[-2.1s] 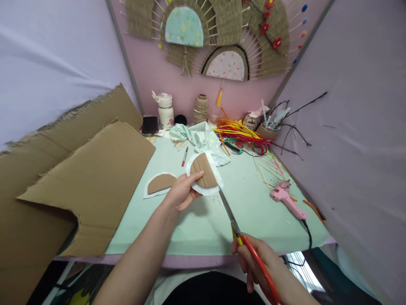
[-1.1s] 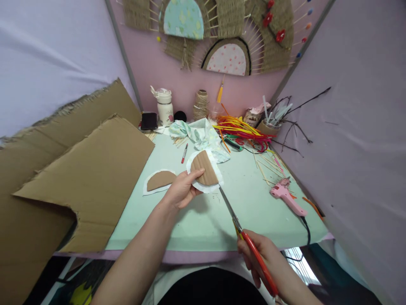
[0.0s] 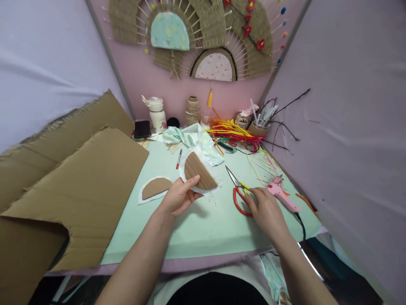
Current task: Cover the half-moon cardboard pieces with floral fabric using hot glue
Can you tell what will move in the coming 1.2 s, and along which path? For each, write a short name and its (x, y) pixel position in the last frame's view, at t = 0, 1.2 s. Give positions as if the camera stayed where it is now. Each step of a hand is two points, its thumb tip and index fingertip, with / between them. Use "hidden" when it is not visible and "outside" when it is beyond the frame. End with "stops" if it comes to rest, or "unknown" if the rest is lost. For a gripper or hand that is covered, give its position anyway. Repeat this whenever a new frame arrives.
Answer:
cardboard half-moon with fabric backing: (199, 172) (213, 184)
left hand: (200, 176)/(203, 170) (216, 186)/(219, 185)

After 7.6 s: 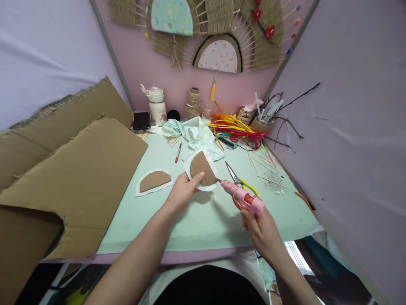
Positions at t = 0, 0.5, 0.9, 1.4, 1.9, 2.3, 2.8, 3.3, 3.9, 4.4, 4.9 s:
cardboard half-moon with fabric backing: (202, 169) (201, 168) (201, 168) (203, 169) (216, 180) (216, 181) (214, 181) (212, 179) (219, 187) (222, 191) (219, 189)
left hand: (205, 172)/(208, 171) (204, 171)/(207, 170) (203, 169)/(205, 169) (202, 169)/(205, 166) (216, 183)/(221, 179) (220, 185)/(224, 181) (219, 185)/(222, 183) (217, 181)/(219, 176) (224, 191)/(226, 192) (225, 195)/(227, 196) (222, 193)/(224, 195)

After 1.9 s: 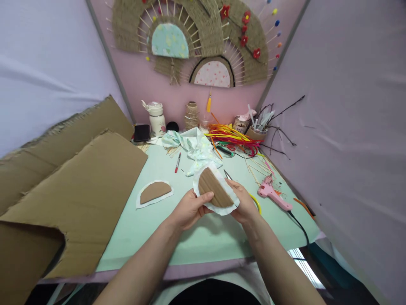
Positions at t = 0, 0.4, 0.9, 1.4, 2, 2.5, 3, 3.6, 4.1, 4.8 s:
cardboard half-moon with fabric backing: (215, 189) (215, 190) (213, 190) (211, 188) (218, 196) (221, 200) (218, 198) (216, 194) (213, 190) (208, 187)
left hand: (215, 193)/(219, 188) (219, 193)/(222, 189) (217, 194)/(221, 191) (216, 190)/(218, 185) (223, 199)/(225, 200) (224, 204)/(226, 205) (221, 202)/(223, 204) (220, 199)/(222, 200) (217, 194)/(220, 196) (213, 188)/(215, 186)
right hand: (221, 179)/(213, 184) (222, 182)/(218, 192) (227, 185)/(218, 181) (224, 191)/(219, 190) (222, 181)/(225, 194) (224, 180)/(226, 192) (222, 182)/(223, 193) (223, 186)/(222, 194) (226, 188)/(222, 195) (223, 193)/(223, 201)

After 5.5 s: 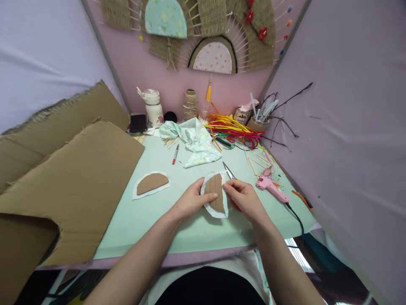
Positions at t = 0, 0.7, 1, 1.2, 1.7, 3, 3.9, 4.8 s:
cardboard half-moon with fabric backing: (215, 193) (221, 172) (207, 174) (196, 168) (193, 165) (196, 167) (196, 171) (217, 190)
red and yellow handled scissors: (236, 184) (236, 184) (236, 184) (236, 184) (237, 185) (231, 194) (233, 195) (247, 185)
left hand: (218, 194)/(218, 181) (218, 190)/(218, 179) (216, 184)/(222, 185) (204, 173)/(208, 174) (199, 171)/(201, 171) (201, 172)/(204, 171) (200, 175)/(204, 176) (216, 190)/(217, 186)
right hand: (223, 184)/(223, 191) (231, 176)/(232, 178) (218, 182)/(216, 183) (228, 183)/(227, 181) (244, 197)/(246, 196) (229, 205)/(235, 195) (231, 203)/(238, 202) (239, 198)/(245, 188)

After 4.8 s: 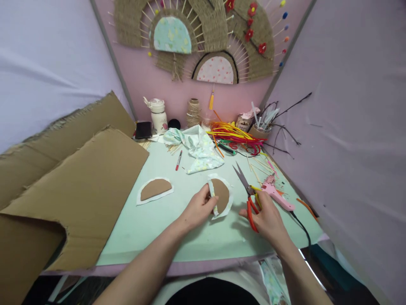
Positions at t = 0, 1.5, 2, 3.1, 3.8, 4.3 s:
cardboard half-moon with fabric backing: (219, 197) (223, 201) (224, 205) (214, 190) (221, 192) (224, 191)
red and yellow handled scissors: (250, 192) (247, 206) (242, 207) (238, 196) stops
left hand: (218, 197)/(219, 193) (221, 204)/(223, 205) (221, 204)/(222, 204) (213, 194)/(214, 190) (212, 200)/(223, 184) (213, 199)/(225, 185)
right hand: (242, 205)/(248, 195) (245, 214)/(247, 207) (242, 214)/(243, 211) (244, 204)/(248, 206) (227, 194)/(225, 192) (229, 192)/(229, 194)

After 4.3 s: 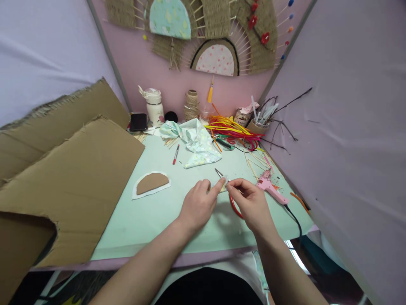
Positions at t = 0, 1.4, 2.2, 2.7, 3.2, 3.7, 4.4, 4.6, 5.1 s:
cardboard half-moon with fabric backing: (222, 185) (224, 190) (224, 192) (229, 207) (231, 213) stops
pink hot glue gun: (270, 186) (269, 184) (270, 192) (271, 199) (269, 203) stops
left hand: (211, 193)/(223, 179) (215, 193)/(216, 179) (218, 193)/(210, 175) (224, 205)/(218, 180) (225, 209)/(221, 184) (226, 210)/(221, 184) stops
right hand: (228, 185)/(228, 188) (264, 187)/(270, 183) unknown

